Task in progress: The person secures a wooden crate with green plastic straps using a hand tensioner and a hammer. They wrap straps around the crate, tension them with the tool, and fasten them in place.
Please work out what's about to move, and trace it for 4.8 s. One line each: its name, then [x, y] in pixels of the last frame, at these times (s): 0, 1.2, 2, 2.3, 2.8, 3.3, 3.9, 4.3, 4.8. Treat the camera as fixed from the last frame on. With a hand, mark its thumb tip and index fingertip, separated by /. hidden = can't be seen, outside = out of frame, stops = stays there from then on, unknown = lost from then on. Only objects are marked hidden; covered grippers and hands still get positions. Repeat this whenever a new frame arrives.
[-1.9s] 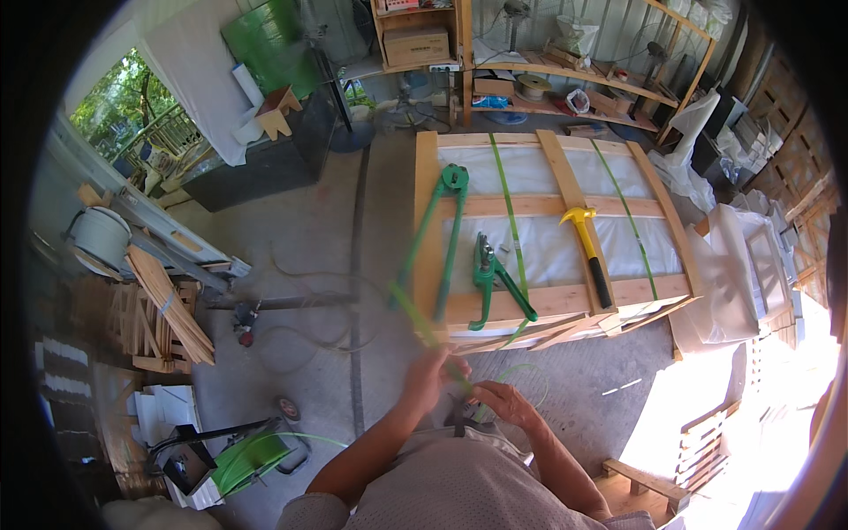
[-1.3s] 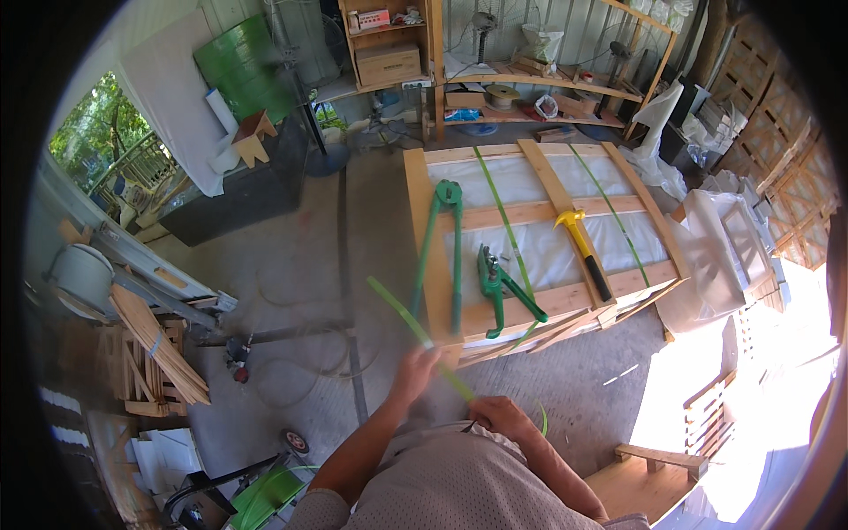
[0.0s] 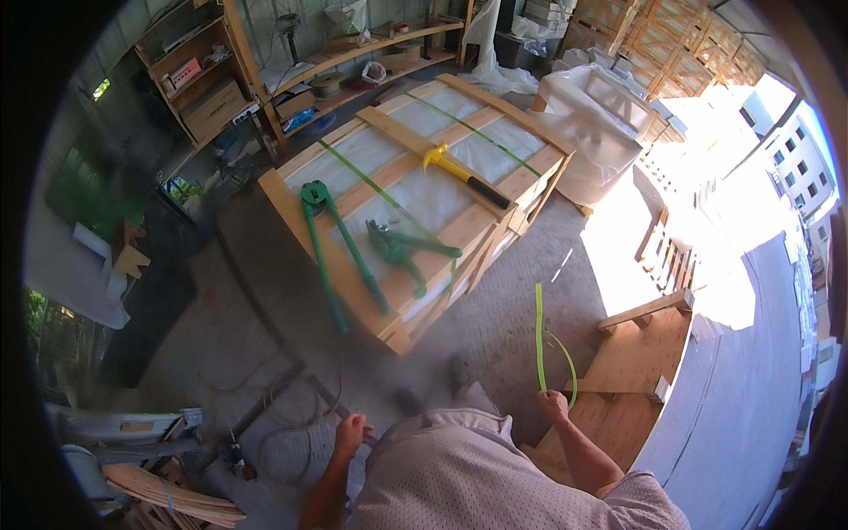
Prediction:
long green plastic strap: [541, 355] [368, 514] [436, 298] [444, 314] [514, 336] [475, 332] [509, 287] [511, 233] [536, 196]
left hand: [363, 418]/[368, 420] [381, 514]/[383, 518] [383, 440]/[387, 442] [386, 409]/[383, 415] [392, 418]/[390, 419] [420, 404]/[417, 389] [499, 353]/[492, 359] [499, 314]/[497, 327] [478, 310]/[478, 324]
right hand: [540, 394]/[542, 401] [517, 366]/[517, 370] [471, 236]/[449, 248] [495, 262]/[471, 266] [573, 283]/[560, 283] [527, 277]/[520, 289] [522, 282]/[501, 298] [525, 236]/[523, 252] [559, 137]/[555, 149]

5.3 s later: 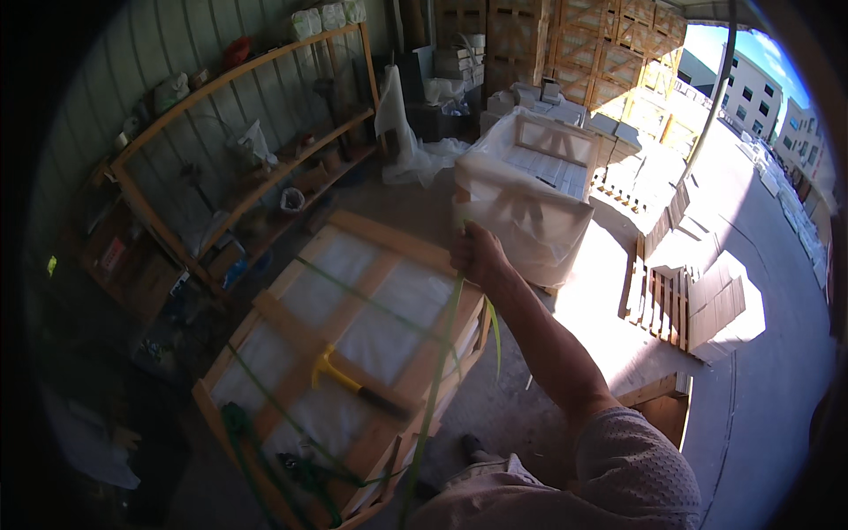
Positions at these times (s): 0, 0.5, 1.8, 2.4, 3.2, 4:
long green plastic strap: [450, 325] [421, 356] [415, 389] [454, 406] [592, 291] [469, 400]
left hand: [390, 509]/[397, 519] [405, 443]/[409, 454] [426, 432]/[428, 443] [440, 506]/[438, 510] [475, 404]/[466, 418] [462, 407]/[447, 396]
right hand: [464, 223]/[460, 236] [420, 390]/[397, 404] [406, 296]/[396, 311] [463, 215]/[473, 221] [489, 128]/[479, 138] [480, 394]/[478, 390]

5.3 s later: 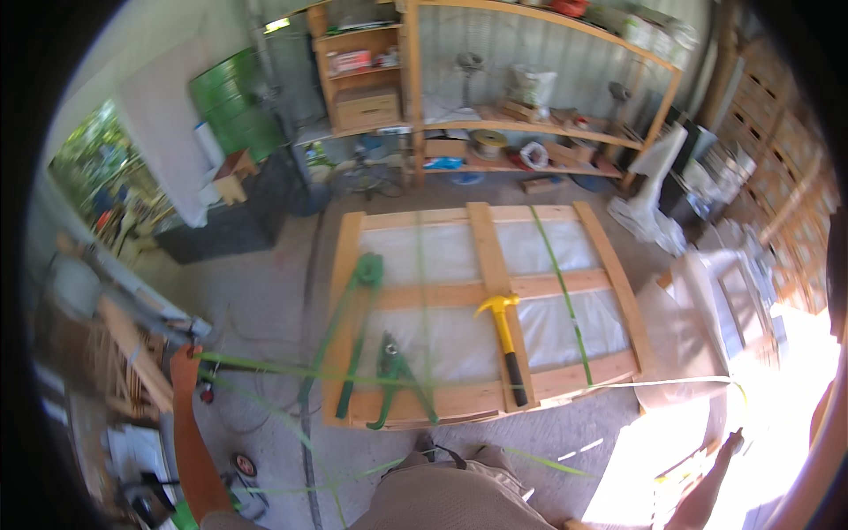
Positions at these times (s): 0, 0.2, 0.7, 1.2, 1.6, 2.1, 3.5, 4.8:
long green plastic strap: [450, 383] [616, 342] [618, 235] [647, 291] [635, 381] [601, 421] [406, 309] [381, 195]
left hand: [200, 348]/[194, 355] [249, 329]/[239, 336] [430, 229]/[428, 243] [500, 259]/[497, 270] [493, 272]/[490, 282] [468, 301]/[464, 314] [270, 412]/[267, 410] [254, 234]/[256, 238]
right hand: [741, 424]/[729, 432] [728, 439]/[715, 448] [694, 369]/[682, 383] [639, 339]/[637, 345] [609, 409]/[605, 413] [550, 450]/[548, 454] [500, 489]/[497, 492] [442, 476]/[436, 479]

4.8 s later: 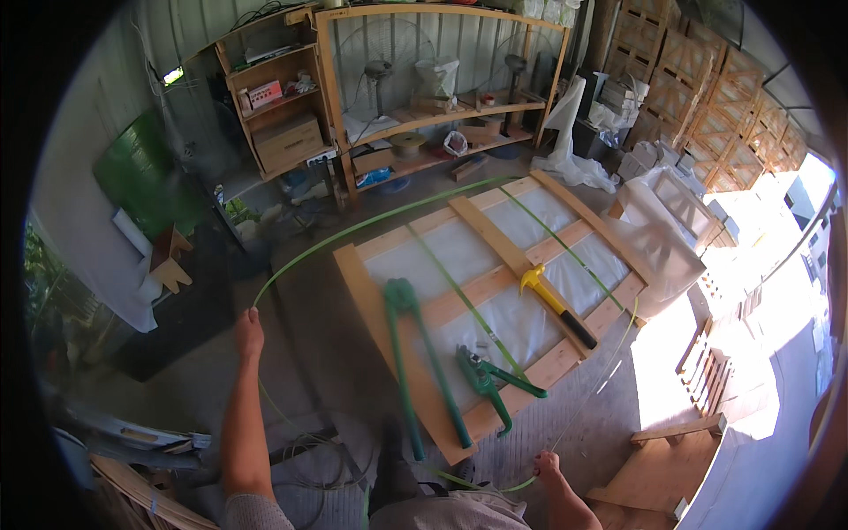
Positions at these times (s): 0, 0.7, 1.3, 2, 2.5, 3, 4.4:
long green plastic strap: [384, 216] [317, 306] [431, 468] [579, 427] [559, 431] [570, 457] [510, 455]
left hand: [255, 308]/[255, 313] [299, 329]/[301, 334] [356, 377]/[355, 376] [386, 450]/[387, 453] [384, 450]/[385, 454] [420, 469]/[420, 469] [473, 470]/[473, 462]
right hand: [540, 450]/[536, 455] [535, 454]/[533, 457] [536, 455]/[535, 456] [530, 481]/[526, 486] [511, 477]/[508, 482] [542, 488]/[538, 490] [497, 458]/[483, 466]

